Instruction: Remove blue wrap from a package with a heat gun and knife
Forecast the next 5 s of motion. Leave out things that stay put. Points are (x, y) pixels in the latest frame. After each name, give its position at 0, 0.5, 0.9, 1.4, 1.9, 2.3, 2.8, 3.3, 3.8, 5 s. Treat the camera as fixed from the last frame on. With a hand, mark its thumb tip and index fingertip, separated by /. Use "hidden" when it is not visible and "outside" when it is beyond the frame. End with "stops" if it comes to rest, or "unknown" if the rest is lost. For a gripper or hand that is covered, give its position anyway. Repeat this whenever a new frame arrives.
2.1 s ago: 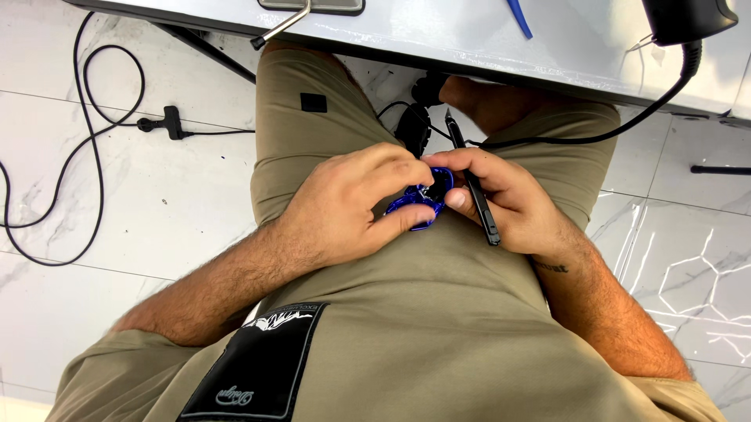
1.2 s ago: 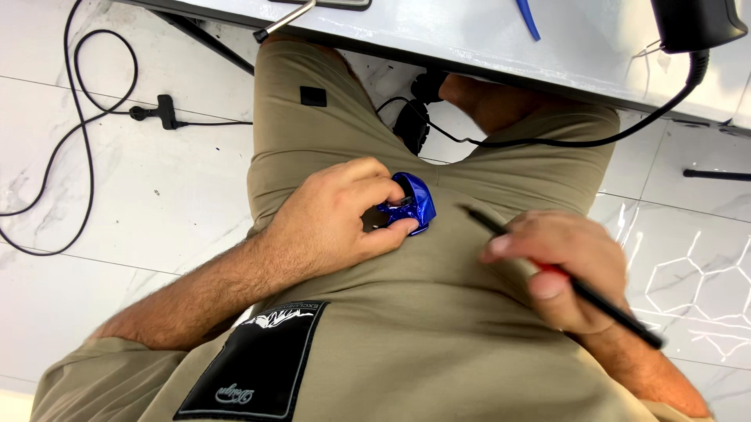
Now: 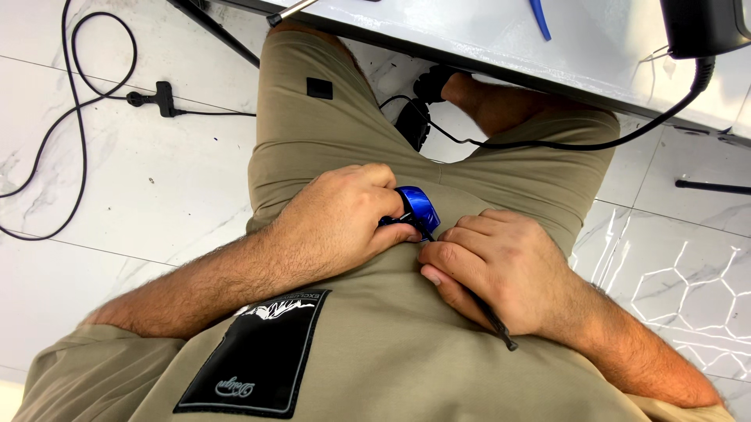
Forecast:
small black part in shiny blue wrap: (414, 209) (415, 207) (429, 204) (435, 204) (447, 184) (444, 188) (448, 183) (427, 184) (429, 189) (419, 194)
black and red utility knife: (472, 293) (485, 287) (488, 185) (491, 188) (501, 164) (495, 166) (495, 157) (534, 175) (541, 263) (443, 274)
left hand: (418, 233)/(393, 222) (419, 230)/(392, 221) (421, 218)/(414, 207) (417, 210)/(418, 207) (425, 198)/(435, 185) (432, 211)/(426, 190) (435, 203)/(438, 182) (421, 205)/(411, 196) (420, 208)/(411, 204) (407, 210)/(389, 215)
right hand: (428, 267)/(425, 258) (445, 268)/(435, 258) (453, 212)/(469, 183) (443, 207)/(466, 184) (469, 177)/(485, 157) (465, 184)/(484, 161) (466, 173)/(480, 152) (509, 183)/(491, 161) (525, 276)/(487, 234) (397, 292)/(430, 252)

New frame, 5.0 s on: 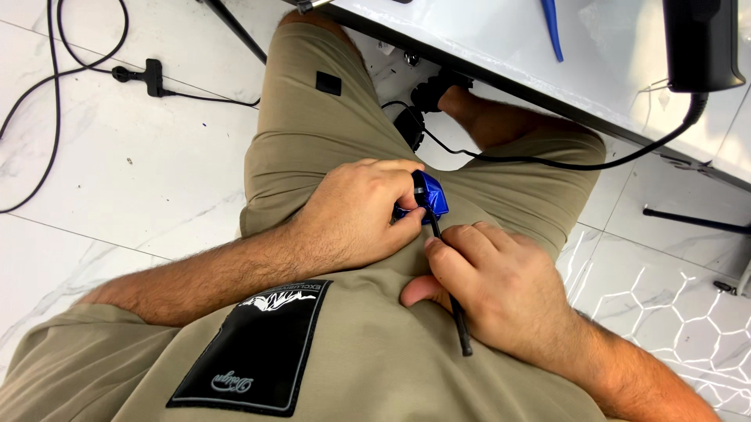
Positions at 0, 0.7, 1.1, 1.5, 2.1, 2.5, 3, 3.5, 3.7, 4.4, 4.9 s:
small black part in shiny blue wrap: (428, 196) (421, 198) (425, 193) (435, 191) (439, 189) (448, 178) (461, 179) (466, 179) (461, 174) (459, 168) (463, 160)
black and red utility knife: (448, 275) (444, 282) (537, 224) (484, 179) (491, 187) (506, 185) (517, 185) (520, 179) (519, 175) (508, 170) (513, 167)
left hand: (415, 211)/(397, 214) (409, 207)/(395, 212) (410, 206)/(397, 208) (417, 206)/(409, 204) (416, 195)/(406, 197) (418, 194)/(420, 178) (425, 191)/(450, 194) (436, 197)/(447, 206) (453, 214)/(450, 194) (448, 182)/(431, 203) (463, 205)/(444, 176)
right hand: (402, 290)/(437, 253) (399, 288)/(426, 253) (480, 236)/(475, 207) (444, 202)/(467, 177) (459, 194)/(481, 183) (470, 187)/(497, 178) (470, 199)/(505, 184) (480, 199)/(508, 177) (480, 187)/(500, 167) (477, 176)/(492, 160) (483, 165)/(492, 157)

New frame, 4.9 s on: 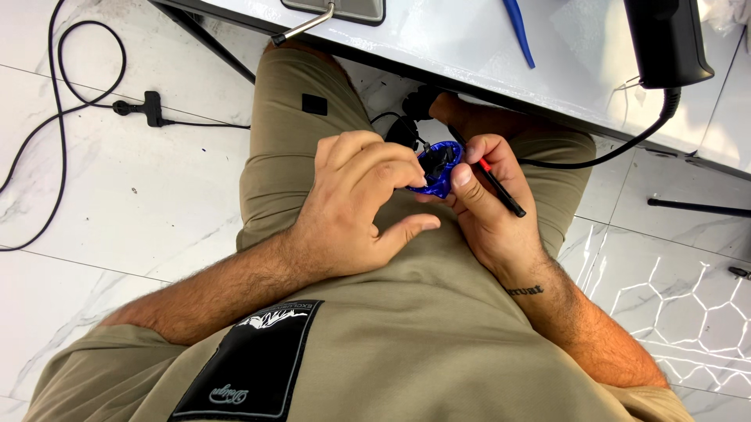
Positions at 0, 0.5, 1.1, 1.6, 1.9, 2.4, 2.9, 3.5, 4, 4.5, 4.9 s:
small black part in shiny blue wrap: (437, 169) (427, 171) (432, 177) (434, 177) (421, 180) (412, 185) (412, 189) (413, 198) (402, 187) (407, 199) (409, 200)
black and red utility knife: (487, 171) (490, 161) (474, 176) (482, 176) (473, 171) (450, 172) (451, 183) (454, 190) (481, 184) (540, 226) (530, 222)
left hand: (439, 212)/(418, 186) (423, 179)/(409, 145) (422, 176)/(402, 137) (402, 189)/(383, 136) (411, 200)/(398, 140) (398, 183)/(399, 184) (400, 197)/(403, 192) (400, 199)/(399, 206) (395, 205)/(388, 203) (403, 221)/(399, 218) (402, 224)/(395, 222)
right hand: (457, 172)/(467, 163) (451, 196)/(463, 154) (427, 206)/(451, 161) (424, 202)/(449, 151) (416, 201)/(443, 152) (407, 209)/(419, 154) (415, 202)/(415, 163) (413, 212)/(417, 177) (450, 218)/(445, 166) (539, 256)/(517, 209) (535, 250)/(526, 217)

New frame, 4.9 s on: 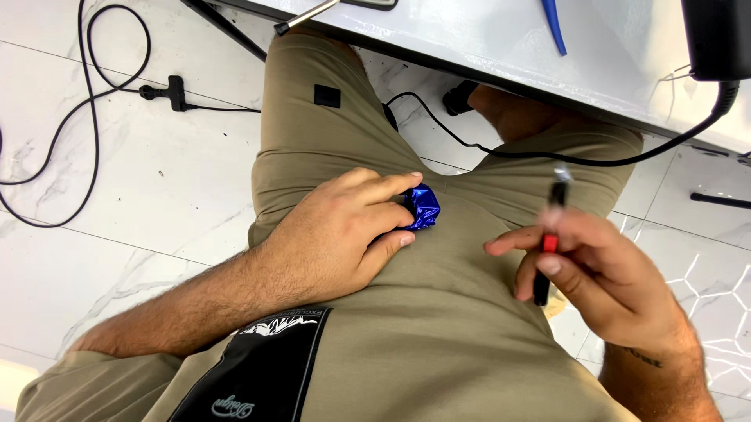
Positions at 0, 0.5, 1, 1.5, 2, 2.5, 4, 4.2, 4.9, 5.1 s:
small black part in shiny blue wrap: (420, 207) (415, 209) (412, 209) (411, 209) (410, 209) (409, 210) (400, 197) (401, 193) (428, 188) (425, 188)
black and red utility knife: (550, 238) (490, 238) (475, 241) (473, 243) (461, 239) (459, 242) (473, 240) (517, 214) (464, 165) (465, 164)
left hand: (412, 234)/(405, 229) (401, 235)/(399, 241) (400, 236)/(400, 241) (400, 236)/(399, 240) (400, 237)/(395, 247) (398, 239)/(382, 255) (402, 230)/(394, 223) (402, 230)/(394, 214) (406, 198)/(406, 178) (404, 194)/(409, 161)
right hand: (554, 268)/(546, 233) (502, 248)/(490, 228) (496, 256)/(481, 227) (504, 259)/(483, 230) (488, 259)/(474, 234) (479, 257)/(473, 241) (494, 257)/(484, 235) (502, 237)/(503, 221) (414, 213)/(433, 162) (413, 212)/(435, 165)

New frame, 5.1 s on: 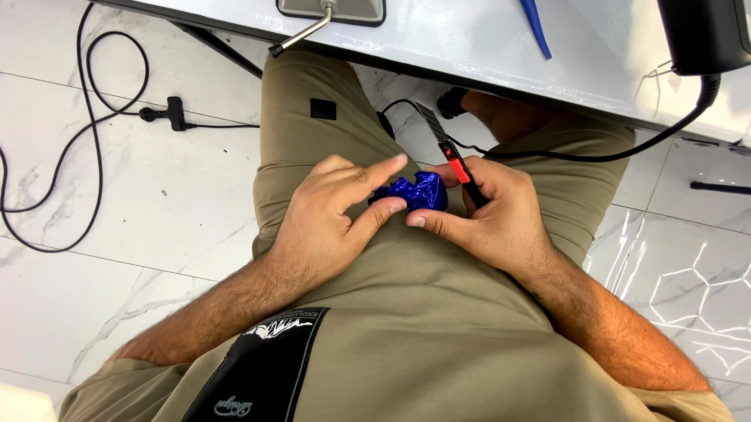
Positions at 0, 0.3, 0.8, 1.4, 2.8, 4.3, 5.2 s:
small black part in shiny blue wrap: (420, 193) (412, 198) (407, 201) (409, 203) (419, 193) (415, 237) (415, 272)
black and red utility knife: (458, 168) (448, 165) (480, 185) (457, 189) (463, 179) (485, 229) (507, 193)
left hand: (400, 200)/(403, 168) (402, 208)/(389, 202) (393, 218)/(376, 215) (403, 221)/(395, 210) (403, 209)/(401, 190) (406, 274)/(399, 195) (384, 267)/(396, 268)
right hand: (410, 217)/(428, 170) (412, 219)/(424, 170) (498, 206)/(481, 184) (428, 228)/(449, 184) (441, 203)/(460, 179) (429, 264)/(470, 235) (505, 224)/(464, 226)

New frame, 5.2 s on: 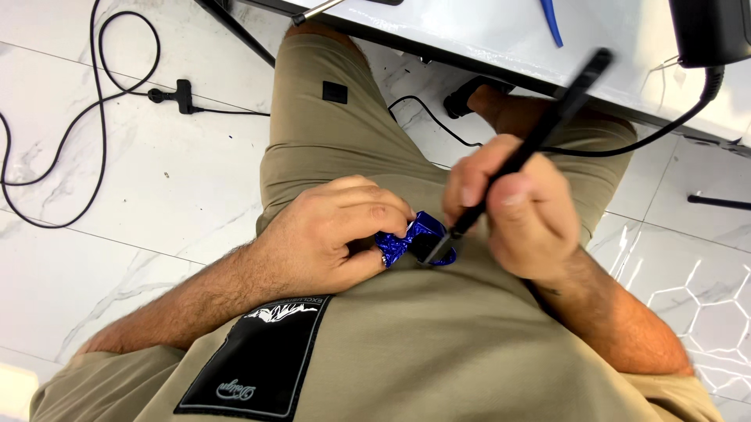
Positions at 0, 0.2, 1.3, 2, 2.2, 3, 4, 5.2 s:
black and red utility knife: (519, 158) (459, 145) (400, 147) (406, 151) (400, 151) (394, 169) (492, 235) (501, 224)
left hand: (392, 235)/(404, 235) (384, 233)/(404, 232) (386, 232)/(390, 235) (390, 234)/(390, 235) (389, 232)/(390, 236) (390, 238)/(389, 237) (372, 229)/(398, 236) (393, 219)/(423, 203)
right hand: (517, 184)/(474, 194) (462, 168)/(430, 192) (384, 143)/(399, 182) (388, 141)/(402, 187) (384, 142)/(400, 187) (372, 158)/(400, 195) (449, 240)/(479, 205) (447, 241)/(470, 223)

